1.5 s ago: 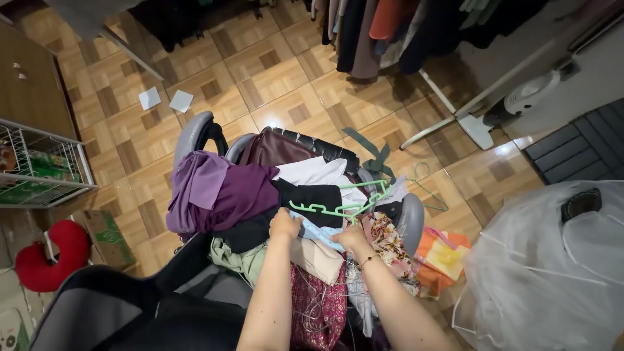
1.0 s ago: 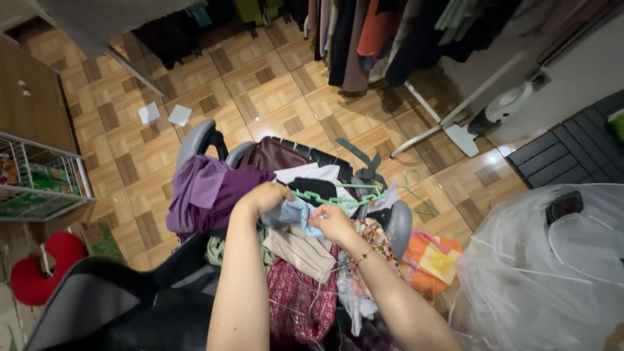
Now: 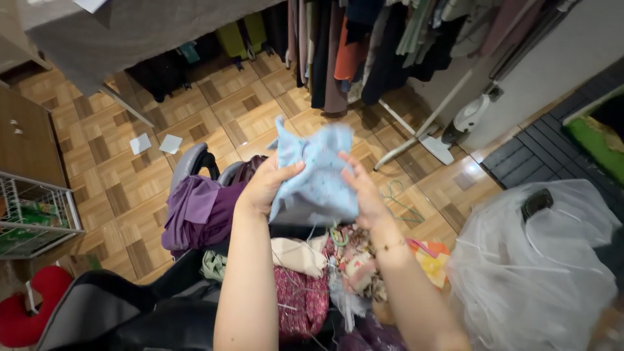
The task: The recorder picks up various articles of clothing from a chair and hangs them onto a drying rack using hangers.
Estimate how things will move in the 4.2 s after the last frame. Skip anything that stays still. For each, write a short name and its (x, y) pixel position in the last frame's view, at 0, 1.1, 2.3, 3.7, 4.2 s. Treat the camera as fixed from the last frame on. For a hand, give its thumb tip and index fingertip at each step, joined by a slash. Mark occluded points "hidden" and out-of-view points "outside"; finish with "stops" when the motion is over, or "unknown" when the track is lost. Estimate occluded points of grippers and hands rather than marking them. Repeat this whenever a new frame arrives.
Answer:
light blue dotted cloth: (314, 177) outside outside outside outside
left hand: (301, 165)/(309, 148) outside/(614, 88) outside outside outside
right hand: (343, 170)/(336, 154) outside outside unknown

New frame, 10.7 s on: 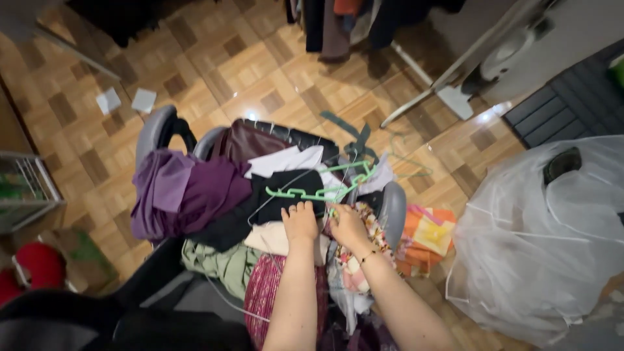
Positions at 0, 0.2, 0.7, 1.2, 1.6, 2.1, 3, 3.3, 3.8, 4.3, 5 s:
thin wire hanger: (288, 195) (288, 195) (279, 179) (287, 180) (287, 170) (429, 157) outside outside outside hidden hidden
green plastic hanger: (327, 189) (323, 188) (332, 187) (328, 192) (320, 196) (340, 187) stops
left hand: (310, 217)/(308, 207) (312, 217)/(307, 214) (305, 190)/(297, 190) (306, 200)/(298, 198) (323, 174)/(315, 177) (425, 155)/(415, 154) outside outside unknown
right hand: (331, 218)/(331, 203) (329, 225)/(330, 202) (325, 226)/(326, 199) (329, 224)/(326, 213) (345, 206)/(358, 190) (445, 156)/(451, 144) outside outside unknown

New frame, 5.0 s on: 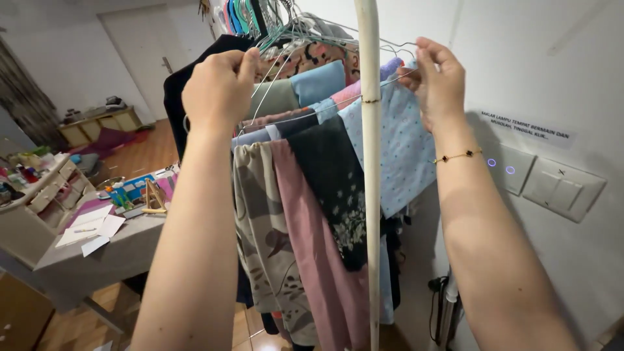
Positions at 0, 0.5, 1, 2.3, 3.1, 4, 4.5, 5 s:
left hand: (253, 51)/(252, 71) (291, 108)/(270, 90) outside/(279, 344) outside outside outside outside outside
right hand: (421, 51)/(416, 43) (452, 88)/(439, 78) (438, 281)/(427, 258) outside outside outside outside outside

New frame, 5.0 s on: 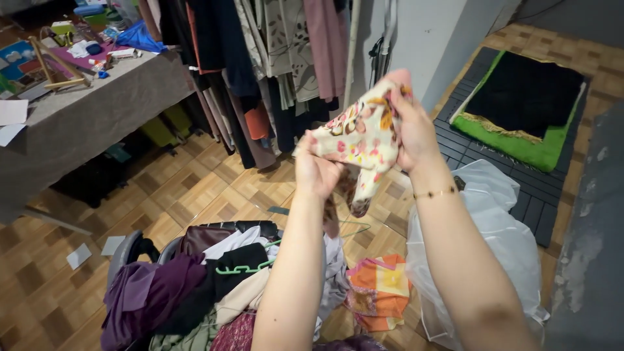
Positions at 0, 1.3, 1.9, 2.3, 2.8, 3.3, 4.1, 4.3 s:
cream and pink floral scarf: (359, 141) (431, 144) (437, 17) outside hidden hidden outside outside
left hand: (309, 129)/(334, 124) (418, 94)/(419, 89) outside/(368, 10) outside outside outside outside outside
right hand: (395, 89)/(383, 90) (423, 106)/(404, 90) outside outside unknown

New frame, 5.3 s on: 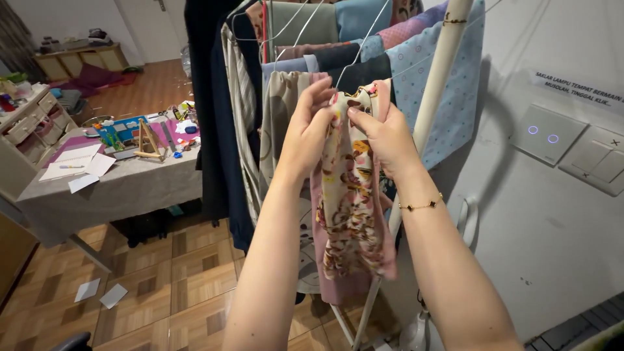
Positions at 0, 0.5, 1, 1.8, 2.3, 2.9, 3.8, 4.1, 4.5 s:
cream and pink floral scarf: (356, 180) (352, 172) (331, 168) (338, 176) (348, 198) (328, 270) (328, 270) hidden hidden
thin wire hanger: (400, 59) (374, 50) (358, 48) hidden hidden hidden hidden hidden hidden
left hand: (332, 111)/(330, 84) (278, 47)/(283, 62) (282, 58)/(299, 67) (333, 195)/(327, 179) (339, 246)/(335, 238) outside outside outside outside
right hand: (353, 111)/(349, 103) (365, 74)/(367, 76) (326, 81)/(321, 83) (350, 194)/(350, 184) (361, 247)/(368, 240) outside outside outside outside

